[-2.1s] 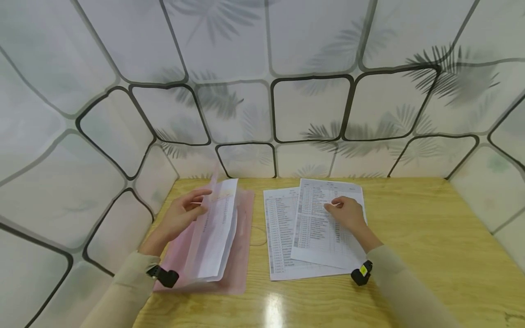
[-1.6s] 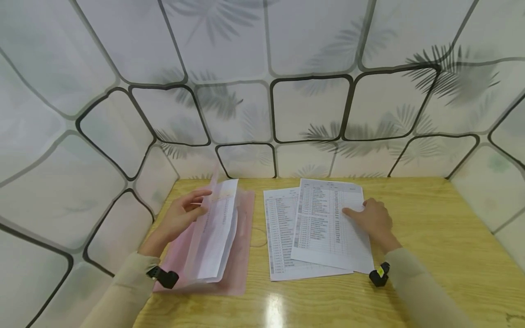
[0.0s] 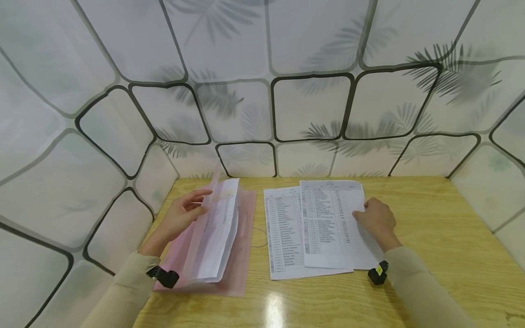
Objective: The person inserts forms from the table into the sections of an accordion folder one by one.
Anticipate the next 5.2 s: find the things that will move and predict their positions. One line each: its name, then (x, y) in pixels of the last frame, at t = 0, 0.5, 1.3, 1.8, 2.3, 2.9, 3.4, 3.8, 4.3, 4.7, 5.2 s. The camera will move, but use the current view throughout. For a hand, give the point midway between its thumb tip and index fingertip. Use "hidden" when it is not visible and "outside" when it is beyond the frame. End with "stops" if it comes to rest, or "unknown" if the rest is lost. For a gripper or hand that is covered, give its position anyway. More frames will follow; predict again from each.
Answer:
white printed form: (338, 223) (336, 223) (317, 219) (302, 222) (286, 225) (275, 229) (273, 224) (269, 220) (262, 226) (258, 232) (254, 231)
right hand: (361, 211) (364, 209) (343, 203) (328, 203) (312, 204) (298, 206) (297, 203) (297, 204) (289, 210) (285, 218) (278, 216)

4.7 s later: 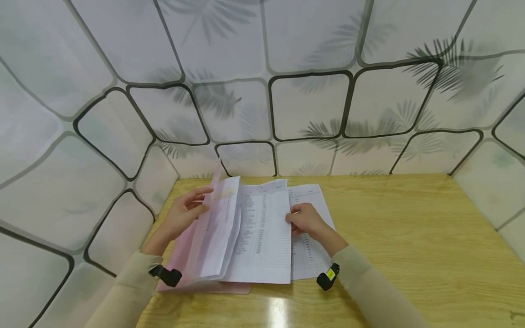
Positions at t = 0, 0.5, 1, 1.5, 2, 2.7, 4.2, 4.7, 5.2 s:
white printed form: (258, 231) (254, 231) (253, 232) (250, 232) (249, 233) (244, 234) (241, 235) hidden hidden
right hand: (285, 218) (278, 216) (274, 215) (269, 216) (265, 218) (253, 219) (250, 218) (279, 204) (306, 205)

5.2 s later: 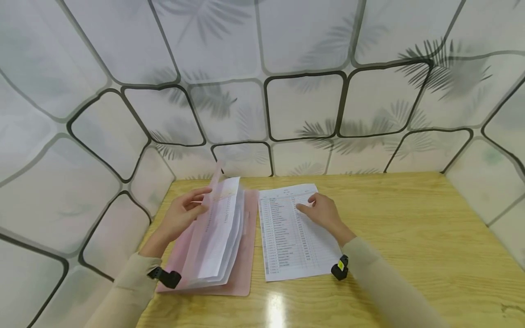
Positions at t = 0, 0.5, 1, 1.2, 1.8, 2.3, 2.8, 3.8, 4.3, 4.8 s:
white printed form: (297, 231) (297, 230) (301, 228) (301, 228) (298, 230) (300, 225) (294, 227) (276, 229) (266, 225) (266, 221)
right hand: (303, 205) (317, 213) (318, 215) (317, 213) (320, 208) (323, 201) (315, 203) (294, 204) (289, 204) (290, 201)

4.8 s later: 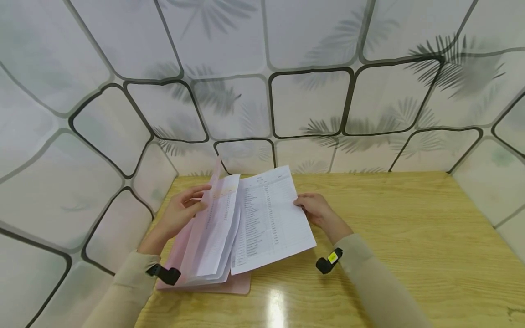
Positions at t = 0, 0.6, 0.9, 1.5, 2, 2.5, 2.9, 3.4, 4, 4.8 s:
white printed form: (269, 220) (260, 228) (257, 230) (254, 229) (251, 230) (247, 230) (244, 232) (243, 233) stops
right hand: (293, 199) (281, 211) (277, 212) (276, 214) (269, 215) (262, 216) (256, 218) (250, 220) (245, 222) (242, 220)

